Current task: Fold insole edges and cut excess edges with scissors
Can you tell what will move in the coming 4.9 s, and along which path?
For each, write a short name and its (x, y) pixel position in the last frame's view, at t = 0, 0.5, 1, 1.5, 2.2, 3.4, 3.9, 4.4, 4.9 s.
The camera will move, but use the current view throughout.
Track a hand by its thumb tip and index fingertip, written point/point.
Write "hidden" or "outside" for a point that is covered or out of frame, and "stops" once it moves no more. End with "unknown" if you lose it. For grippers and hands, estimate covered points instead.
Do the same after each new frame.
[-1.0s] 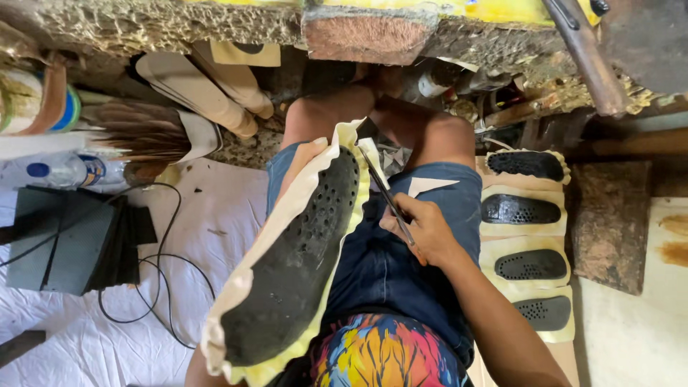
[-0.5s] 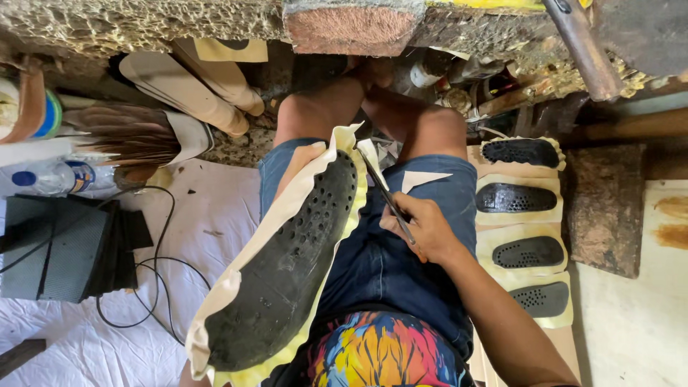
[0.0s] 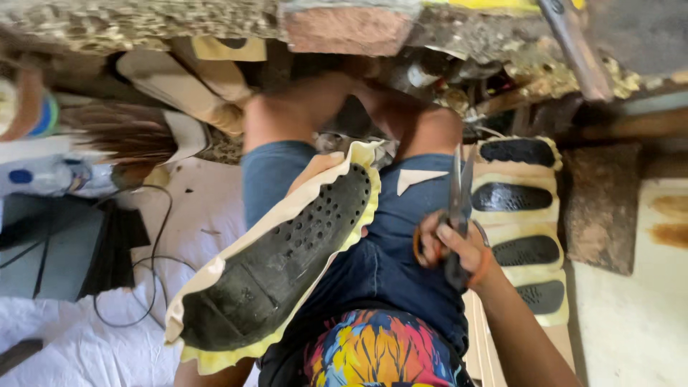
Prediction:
black perforated insole with cream fabric edging: (279, 261) (265, 242) (256, 296) (248, 198) (211, 170) (201, 151) (229, 115) (266, 122) (265, 123)
orange-handled scissors: (458, 218) (395, 182) (373, 193) (419, 179) (409, 156) (372, 225) (371, 222) stops
left hand: (383, 113)/(393, 104) (302, 216)/(324, 197) (344, 262)/(306, 201) (325, 238)/(289, 190) (335, 235)/(305, 204) (324, 224)/(303, 226) (319, 205)/(309, 184) (340, 204)/(330, 190) (337, 201)/(330, 190)
right hand: (435, 219)/(414, 230) (358, 206)/(369, 194) (345, 218)/(355, 206) (416, 195)/(432, 177) (363, 188)/(380, 169) (363, 239)/(358, 229) (364, 240)/(371, 247) (357, 233)/(358, 231) (363, 241)/(366, 249)

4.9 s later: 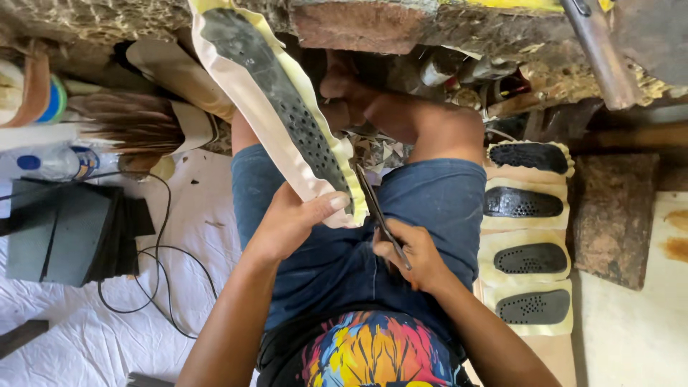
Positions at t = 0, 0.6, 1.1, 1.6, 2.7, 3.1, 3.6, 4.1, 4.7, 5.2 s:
black perforated insole with cream fabric edging: (279, 111) (303, 131) (337, 158) (333, 165) (373, 189) (348, 200) (357, 190) (367, 220) (368, 197) (360, 200)
orange-handled scissors: (380, 219) (375, 214) (381, 186) (381, 190) (448, 97) (419, 126) (490, 103) outside outside outside
left hand: (351, 197)/(343, 184) (366, 225)/(357, 200) (383, 257)/(370, 220) (384, 263)/(367, 226) (396, 296)/(372, 250) (372, 293)/(360, 256) (374, 297)/(362, 262) (339, 317)/(354, 274) (360, 245)/(357, 166) (348, 153)/(345, 111)
right hand: (374, 239)/(376, 247) (371, 225)/(375, 243) (368, 195)/(367, 198) (371, 202)/(373, 210) (396, 140)/(414, 130) (387, 158)/(399, 146) (475, 129)/(476, 115) outside (399, 132)/(403, 116) (371, 120)/(369, 119)

